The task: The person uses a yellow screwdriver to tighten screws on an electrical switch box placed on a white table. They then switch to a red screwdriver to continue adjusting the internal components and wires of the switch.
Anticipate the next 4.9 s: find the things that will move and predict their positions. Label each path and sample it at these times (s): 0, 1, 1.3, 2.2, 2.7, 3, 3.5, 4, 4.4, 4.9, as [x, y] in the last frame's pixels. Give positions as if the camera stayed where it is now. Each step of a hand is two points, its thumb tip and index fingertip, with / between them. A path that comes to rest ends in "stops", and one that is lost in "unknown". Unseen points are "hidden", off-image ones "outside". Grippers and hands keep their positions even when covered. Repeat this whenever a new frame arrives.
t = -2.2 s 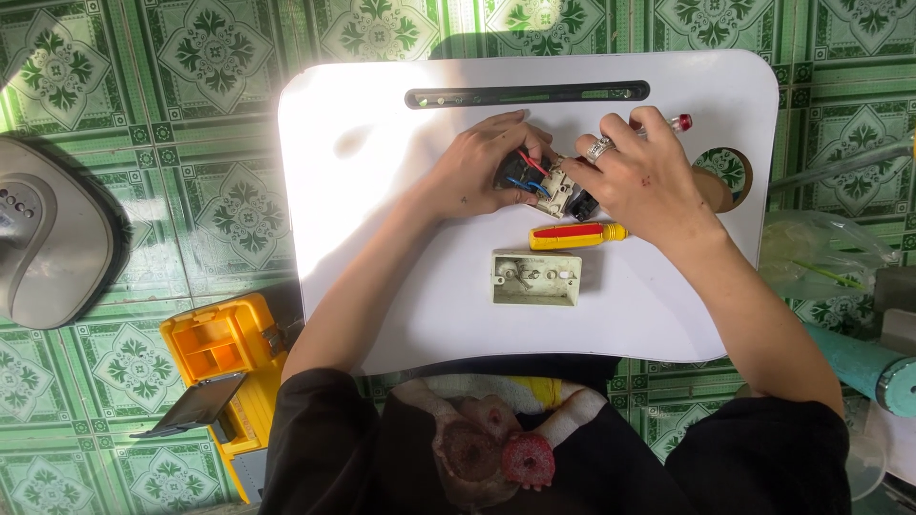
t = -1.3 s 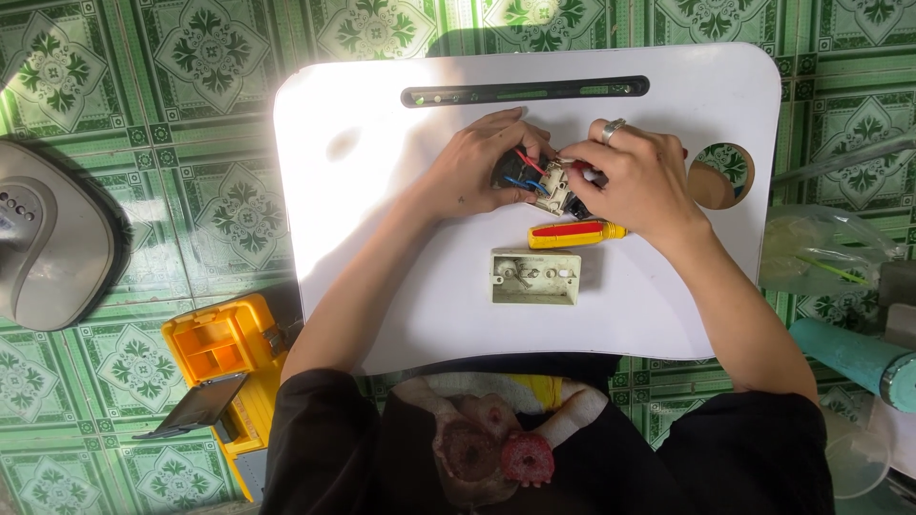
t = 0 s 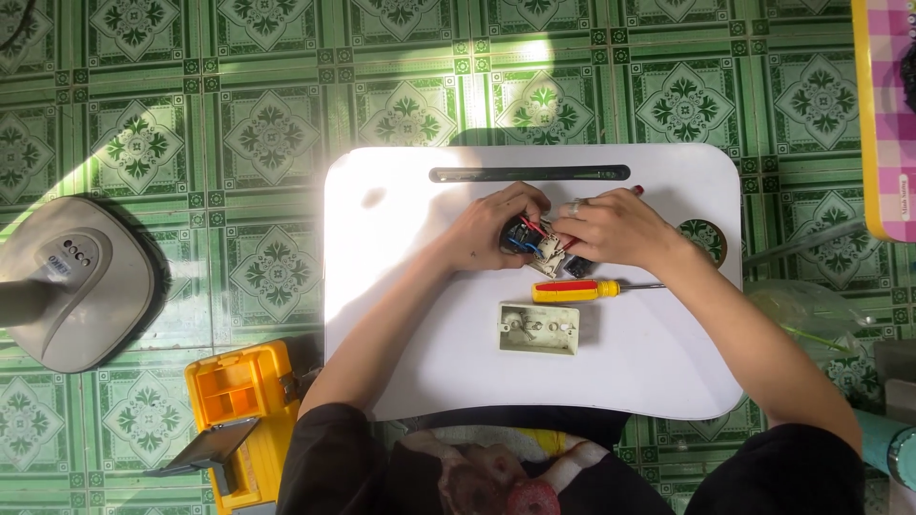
red and clear tester screwdriver: [601, 205] [619, 238] [613, 228] [591, 246] [591, 257] [586, 249] [582, 248] [583, 246] [581, 244] [575, 244]
cream switch faceplate: [550, 250] [553, 237] [554, 231] [551, 228] [557, 226] [559, 220] stops
black switch module with red and blue wires: [520, 236] [525, 232] [526, 226] [524, 229] [527, 227] [534, 218] stops
left hand: [533, 262]/[536, 225] [538, 258]/[549, 213] [540, 253]/[547, 212] [544, 243]/[534, 216] [549, 240]/[541, 230] [546, 233]/[542, 221] stops
right hand: [562, 234]/[572, 231] [601, 243]/[616, 242] [609, 229]/[600, 228] [596, 244]/[578, 238] [589, 255]/[577, 250] [583, 247]/[574, 241] [582, 242]/[573, 238] stops

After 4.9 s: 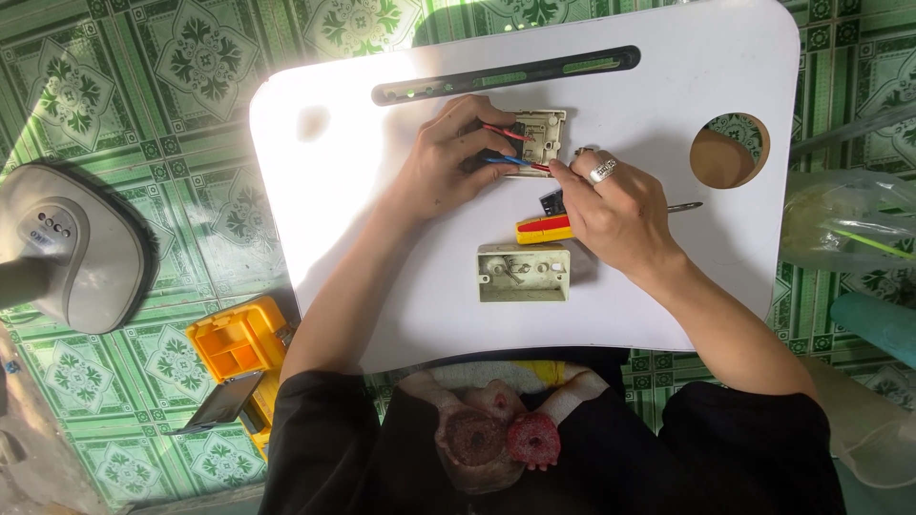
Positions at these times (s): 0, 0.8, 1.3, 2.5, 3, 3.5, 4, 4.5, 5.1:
red and clear tester screwdriver: [564, 172] [559, 161] [561, 162] [556, 165] [555, 164] [563, 163] [575, 160] [581, 186] [569, 161]
cream switch faceplate: [531, 143] [496, 145] [501, 142] [509, 146] [510, 144] [507, 149] [502, 147] [517, 159] [504, 169]
black switch module with red and blue wires: [498, 146] [484, 144] [487, 147] [485, 149] [491, 149] [488, 148] [480, 141] hidden hidden
left hand: [516, 166]/[510, 150] [516, 161]/[503, 148] [520, 164]/[501, 155] [519, 168]/[496, 163] [519, 168]/[497, 157] [507, 158]/[480, 153] [494, 147]/[490, 122] [507, 155]/[515, 137] [504, 157]/[505, 133]
right hand: [573, 167]/[555, 161] [563, 161]/[553, 158] [558, 162]/[552, 162] [564, 162]/[549, 169] [562, 159]/[549, 162] [564, 146]/[555, 157] [568, 150]/[566, 154] [540, 167]/[548, 148] [524, 173]/[541, 148]

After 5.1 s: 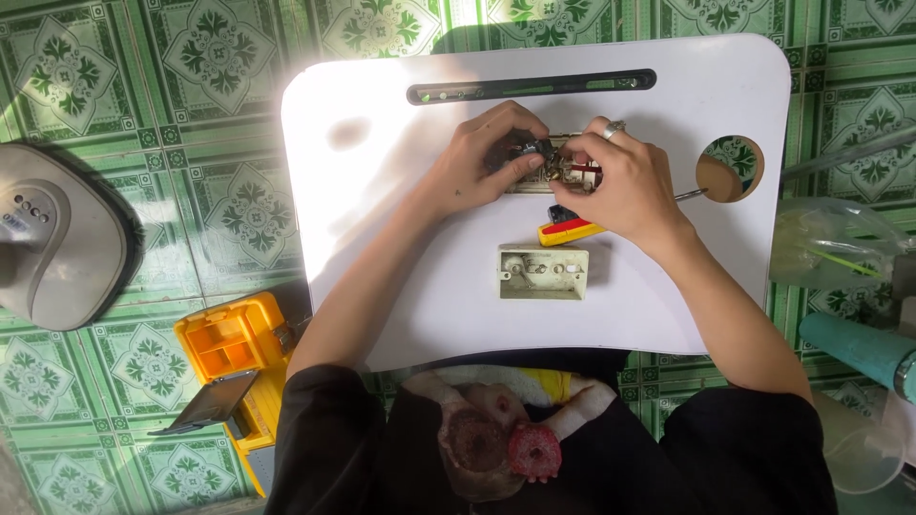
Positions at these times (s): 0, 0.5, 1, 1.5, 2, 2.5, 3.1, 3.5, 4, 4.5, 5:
red and clear tester screwdriver: [593, 169] [603, 164] [660, 190] [698, 188] [756, 159] [685, 128] [652, 114] [647, 140] [667, 139] [686, 118] [724, 91]
cream switch faceplate: [552, 164] [539, 180] [547, 181] [547, 181] [547, 181] [549, 171] [545, 162] [542, 152] [547, 153] [549, 144] [549, 144]
black switch module with red and blue wires: hidden hidden hidden [535, 186] [535, 186] [535, 186] [524, 169] [525, 158] [521, 152] [497, 136] [577, 163]
small black socket module: [537, 149] [532, 149] [574, 206] [571, 206] stops
left hand: [544, 157]/[546, 136] [536, 158]/[536, 141] [585, 224]/[578, 199] [616, 226]/[617, 205] [629, 226]/[625, 208] [526, 211]/[519, 171] [541, 193]/[532, 148] [532, 189]/[534, 141] [525, 185]/[523, 135] [505, 163]/[492, 110] [570, 192]/[576, 135]
right hand: [550, 179]/[567, 156] [572, 172]/[570, 151] [618, 207]/[643, 195] [644, 201]/[664, 177] [719, 151]/[733, 130] [675, 139]/[667, 99] [654, 125]/[690, 79] [672, 125]/[719, 88] [702, 119]/[726, 88] [720, 97]/[745, 71] [762, 79]/[788, 57]

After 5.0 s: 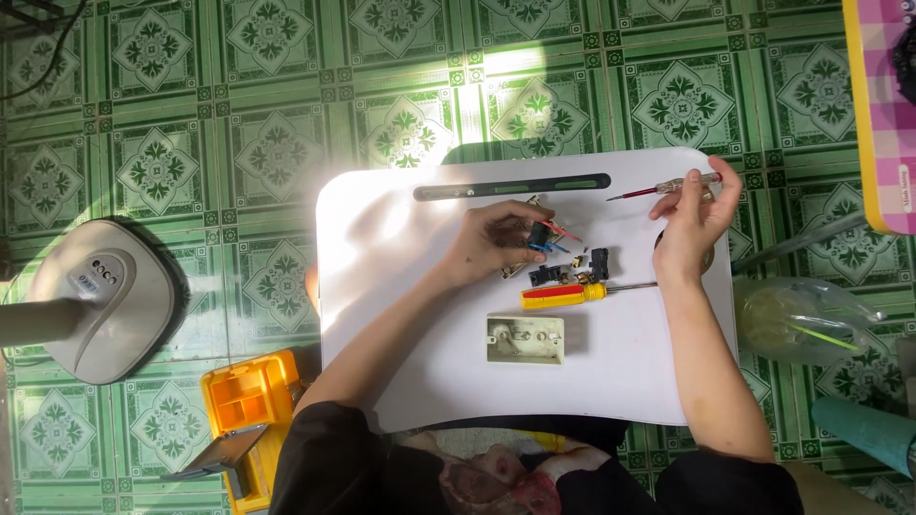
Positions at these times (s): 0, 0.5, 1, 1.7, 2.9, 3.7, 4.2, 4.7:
red and clear tester screwdriver: [670, 186] [660, 190] [658, 193] [660, 193] [620, 219] [620, 204] stops
black switch module with red and blue wires: [541, 236] [560, 246] [564, 246] [572, 253] [561, 223] [549, 224] [552, 230] [555, 229]
left hand: [544, 262]/[545, 217] [565, 273]/[569, 230] [565, 273]/[571, 234] [555, 271]/[581, 248] [557, 241]/[562, 218] [555, 242]/[534, 214] [546, 245]/[542, 225] [548, 244]/[549, 226]
right hand: [700, 178]/[717, 161] [692, 178]/[708, 162] [687, 181]/[704, 165] [681, 179]/[692, 169] [609, 205]/[618, 182] [562, 239]/[567, 223] [569, 237]/[570, 231] [571, 236]/[571, 227]

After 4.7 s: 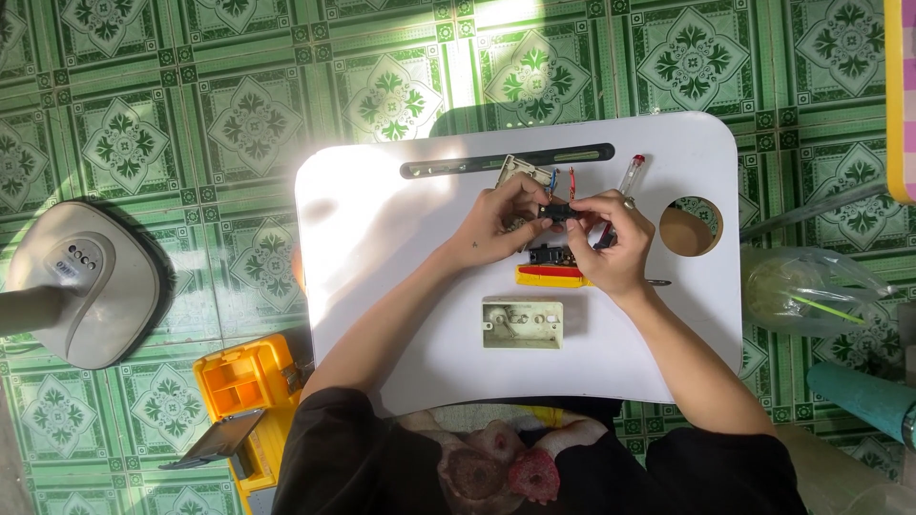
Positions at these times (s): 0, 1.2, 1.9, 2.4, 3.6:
cream switch faceplate: [518, 186] [518, 186] [518, 194] [514, 201] [484, 206]
black switch module with red and blue wires: [557, 212] [556, 213] [567, 207] [568, 202] [577, 208]
left hand: [548, 225]/[549, 206] [544, 224]/[550, 206] [555, 221]/[549, 194] [521, 241]/[490, 190] [449, 197]/[477, 150]
right hand: [573, 216]/[574, 206] [571, 215]/[567, 205] [581, 212]/[581, 203] [578, 210]/[580, 197] [583, 223]/[594, 203]

